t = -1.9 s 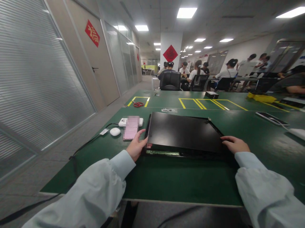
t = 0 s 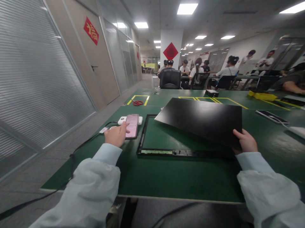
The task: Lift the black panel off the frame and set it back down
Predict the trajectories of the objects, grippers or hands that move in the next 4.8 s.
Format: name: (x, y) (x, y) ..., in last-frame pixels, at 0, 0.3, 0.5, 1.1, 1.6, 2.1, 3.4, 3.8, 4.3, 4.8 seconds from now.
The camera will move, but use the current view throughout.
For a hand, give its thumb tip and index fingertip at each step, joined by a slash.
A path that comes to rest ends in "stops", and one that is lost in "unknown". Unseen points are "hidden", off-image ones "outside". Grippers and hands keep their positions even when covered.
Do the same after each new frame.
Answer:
flat black panel: (204, 120) (212, 121) (219, 122) (240, 125) (238, 125) (242, 124) (208, 109) (178, 121) (175, 123) (180, 128)
left hand: (125, 123)/(130, 130) (128, 124)/(131, 130) (130, 125)/(133, 128) (153, 149)/(157, 143) (154, 156)/(157, 147) (154, 156)/(155, 150) (147, 126)/(149, 125) (135, 125)/(138, 117) (140, 130)/(142, 118) (149, 136)/(150, 124)

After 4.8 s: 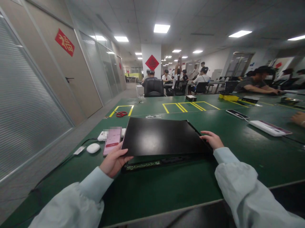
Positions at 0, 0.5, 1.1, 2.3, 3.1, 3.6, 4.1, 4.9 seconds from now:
left hand: (129, 150)/(131, 136) (132, 150)/(133, 137) (133, 149)/(133, 136) (135, 150)/(132, 136) (135, 151)/(134, 139) (133, 146)/(133, 138) (133, 155)/(131, 146) (132, 157)/(131, 150)
right hand: (201, 136)/(201, 133) (201, 136)/(201, 135) (202, 136)/(201, 136) (202, 139)/(200, 138) stops

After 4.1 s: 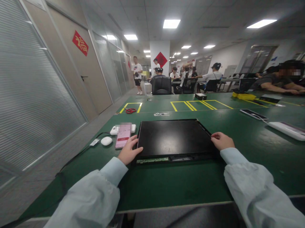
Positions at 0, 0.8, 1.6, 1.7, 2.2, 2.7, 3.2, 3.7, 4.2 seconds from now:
left hand: (143, 149)/(142, 141) (142, 151)/(141, 145) (142, 157)/(145, 149) (141, 158)/(144, 149) (138, 159)/(144, 151) (138, 158)/(144, 153) (138, 158)/(143, 155) (139, 155)/(143, 154) (139, 151)/(141, 142)

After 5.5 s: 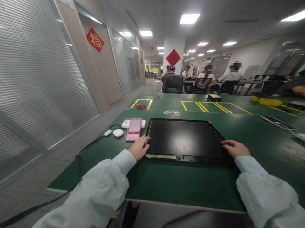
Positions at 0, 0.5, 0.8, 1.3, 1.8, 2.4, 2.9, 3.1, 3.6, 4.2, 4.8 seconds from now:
flat black panel: (184, 137) (184, 138) (184, 136) (182, 135) (182, 136) (183, 135) (182, 134) (183, 134) (183, 134) (183, 133) (184, 129)
left hand: (148, 146)/(151, 139) (146, 146)/(151, 138) (149, 141)/(148, 134) (146, 139)/(145, 133) (149, 140)/(145, 133) (151, 139)/(151, 133) (149, 135)/(150, 131) (151, 139)/(152, 130) (152, 141)/(153, 130) stops

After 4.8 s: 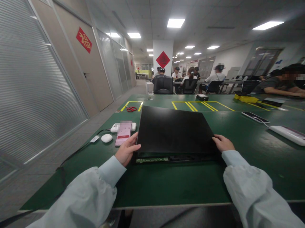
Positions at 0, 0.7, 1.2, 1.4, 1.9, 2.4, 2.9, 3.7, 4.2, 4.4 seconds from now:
flat black panel: (174, 130) (174, 129) (180, 129) (193, 126) (205, 127) (217, 127) (231, 127) (228, 126) (224, 119) (201, 110)
left hand: (142, 146)/(142, 131) (135, 139)/(136, 128) (129, 132)/(137, 127) (133, 134)/(141, 131) (147, 159)/(153, 145) (148, 164)/(154, 150) (149, 165)/(154, 151) (149, 167)/(155, 153) (150, 154)/(152, 147) (143, 139)/(147, 138)
right hand: (213, 138)/(211, 137) (212, 137)/(212, 135) (223, 135)/(218, 136) (227, 134)/(225, 133) unknown

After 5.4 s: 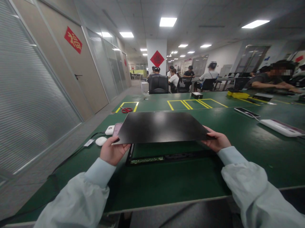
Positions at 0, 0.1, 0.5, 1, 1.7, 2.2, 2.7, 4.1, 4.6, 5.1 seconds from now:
flat black panel: (163, 127) (163, 127) (166, 129) (168, 131) (167, 133) stops
left hand: (120, 137)/(123, 130) (122, 139)/(125, 128) (129, 143)/(133, 129) (131, 144)/(134, 130) (133, 144)/(136, 132) (135, 144)/(138, 133) (135, 144)/(139, 133) (137, 146)/(140, 134) (136, 146)/(138, 133) (137, 145)/(135, 137)
right hand: (207, 135)/(201, 125) (208, 135)/(201, 125) (211, 135)/(204, 126) (213, 133)/(211, 127) (210, 130)/(206, 128) (207, 132)/(205, 132) (205, 134)/(204, 135) (206, 137)/(204, 137) stops

